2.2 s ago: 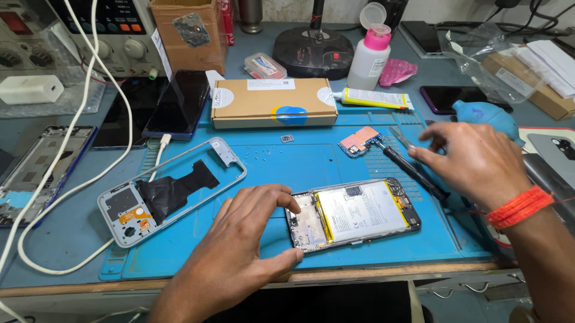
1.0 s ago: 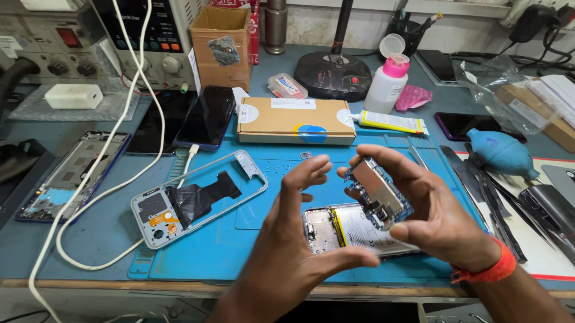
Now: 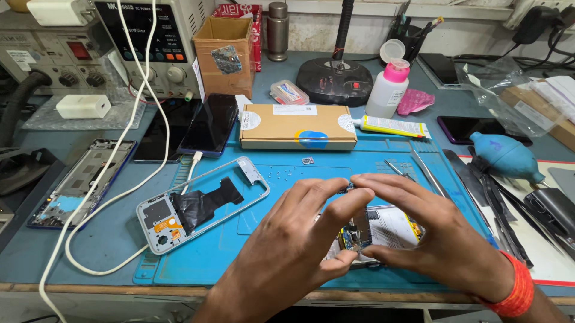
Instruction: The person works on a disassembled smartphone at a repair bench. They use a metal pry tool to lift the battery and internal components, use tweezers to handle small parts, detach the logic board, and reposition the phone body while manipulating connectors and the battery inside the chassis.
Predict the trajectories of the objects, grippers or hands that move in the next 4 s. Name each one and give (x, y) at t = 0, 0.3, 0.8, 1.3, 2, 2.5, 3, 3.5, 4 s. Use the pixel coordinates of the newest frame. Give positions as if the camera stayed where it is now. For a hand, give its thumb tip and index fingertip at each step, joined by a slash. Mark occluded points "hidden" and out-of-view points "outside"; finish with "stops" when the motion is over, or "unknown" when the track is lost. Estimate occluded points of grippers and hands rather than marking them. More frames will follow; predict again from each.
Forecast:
phone logic board with copper shield: (356, 224) (384, 215) (405, 211) (396, 208) (395, 209) (395, 208) (395, 207) (328, 236) (333, 235)
open phone body with white battery: (376, 233) (376, 233) (376, 233) (364, 237) stops
left hand: (352, 254)/(364, 191) (363, 267)/(333, 156) (329, 217)/(323, 180) (319, 222)/(322, 201) (329, 204)/(326, 201) (330, 217)/(331, 199) (335, 217)/(338, 195) (311, 214)/(320, 192) (308, 245)/(317, 198)
right hand: (370, 256)/(358, 183) (422, 242)/(377, 169) (463, 208)/(377, 184) (424, 232)/(404, 174) (420, 232)/(403, 175) (420, 231)/(403, 174) (418, 232)/(403, 173) (347, 270)/(328, 207) (354, 265)/(326, 215)

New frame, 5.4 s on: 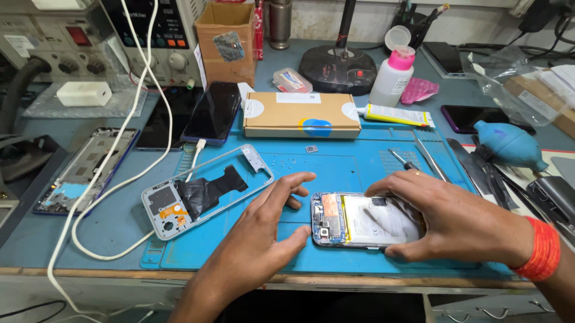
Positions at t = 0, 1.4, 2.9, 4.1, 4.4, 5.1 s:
phone logic board with copper shield: (328, 218) (331, 195) (335, 197) stops
open phone body with white battery: (368, 221) (356, 250) stops
metal tweezers: (432, 163) (429, 163) (411, 205) (394, 220) (393, 220) (387, 220)
left hand: (309, 234)/(311, 177) (339, 206)/(337, 185) (320, 212)/(339, 188) (317, 210)/(340, 196) (317, 211)/(338, 201) (317, 202)/(338, 192)
right hand: (394, 254)/(373, 198) (427, 169)/(435, 160) (413, 208)/(411, 202) (388, 228)/(386, 215) (385, 227)/(382, 216) (383, 227)/(346, 201)

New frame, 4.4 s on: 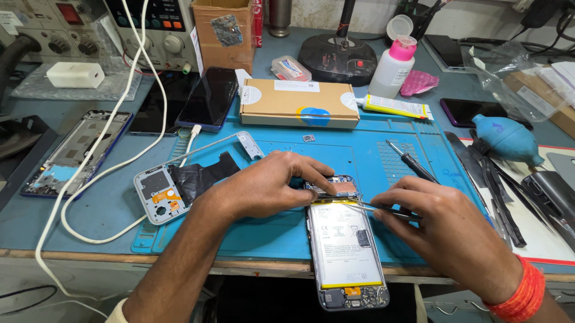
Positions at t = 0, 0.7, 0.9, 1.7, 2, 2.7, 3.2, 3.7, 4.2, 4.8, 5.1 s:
metal tweezers: (388, 211) (382, 210) (380, 209) (384, 214) (391, 214) (386, 202) (378, 202) (374, 203) (369, 207) (356, 209) (351, 207)
left hand: (312, 202)/(334, 192) (313, 192)/(333, 183) (314, 191)/(335, 183) (312, 197)/(332, 181) (312, 200)/(333, 181) (313, 203)/(335, 179) (312, 201)/(336, 179) (315, 200)/(334, 182) (314, 201)/(333, 189) (300, 202)/(328, 193) (303, 202)/(331, 194)
right hand: (379, 219)/(377, 209) (378, 219)/(341, 193) (376, 215)/(343, 192) (388, 219)/(355, 194) (388, 224)/(361, 193) (396, 216)/(382, 199) (391, 219)/(376, 200) (383, 213)/(374, 200) (383, 221)/(370, 204) (363, 222)/(356, 207) (356, 218)/(353, 204)

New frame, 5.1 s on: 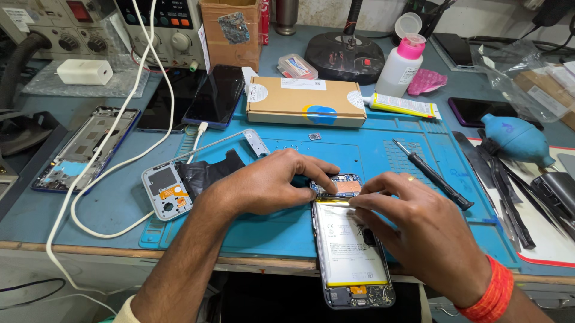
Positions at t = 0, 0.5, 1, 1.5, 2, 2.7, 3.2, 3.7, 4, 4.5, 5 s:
metal tweezers: (356, 205) (368, 203) (373, 203) (383, 203) (382, 202) (382, 202) (396, 196) (365, 223) (370, 223) (374, 222) (389, 215)
right hand: (361, 217)/(357, 203) (378, 217)/(373, 204) (387, 220)/(375, 201) (391, 216)/(385, 203) (391, 220)/(387, 202) (389, 217)/(386, 201) (394, 210)/(393, 197) (358, 233)/(324, 196) (367, 228)/(334, 196) (373, 228)/(336, 197) (372, 215)/(358, 185)

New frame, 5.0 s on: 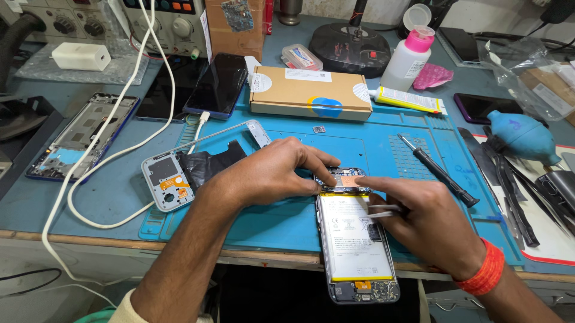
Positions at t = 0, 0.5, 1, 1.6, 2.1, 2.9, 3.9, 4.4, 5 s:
metal tweezers: (389, 211) (387, 217) (358, 218) (410, 205) (404, 202) (397, 194) (395, 185) (376, 181) (383, 175)
right hand: (373, 211)/(359, 180) (375, 218)/(362, 197) (358, 225)/(330, 190) (407, 209)/(384, 182) (378, 203)/(372, 186) (375, 201)/(374, 191) (371, 200)/(373, 191) (363, 201)/(369, 184) (374, 189)/(362, 175)

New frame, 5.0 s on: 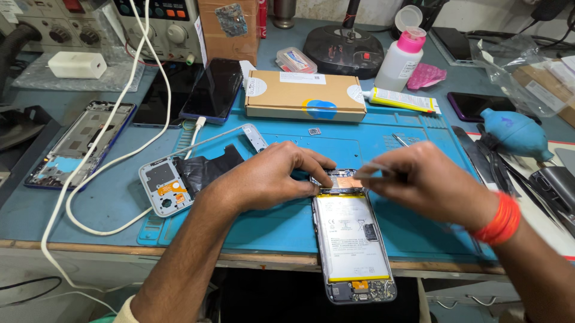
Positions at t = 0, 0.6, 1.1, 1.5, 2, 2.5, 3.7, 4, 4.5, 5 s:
phone logic board with copper shield: (339, 181) (337, 181) (340, 181) (334, 182) (334, 182) (342, 146) (338, 111) stops
open phone body with white battery: (352, 237) (352, 237) (352, 237) (352, 237) (345, 234) (356, 202) (335, 159) stops
metal tweezers: (380, 174) (368, 201) (418, 178) (407, 185) (413, 189) stops
left hand: (313, 195)/(330, 186) (313, 196)/(332, 185) (314, 190)/(330, 186) (311, 191)/(324, 178) (348, 295)/(360, 265) (364, 283)/(361, 244) (346, 114)/(343, 96) (347, 116)/(345, 96) (341, 112)/(347, 98) (333, 108)/(344, 100)
right hand: (372, 189)/(360, 175) (362, 216)/(339, 181) (392, 183)/(391, 164) (404, 195)/(407, 169) (376, 254)/(377, 200) (384, 223)/(397, 153) (377, 112)/(358, 103) (377, 118)/(360, 109) (373, 117)/(359, 118) (372, 119)/(358, 117)

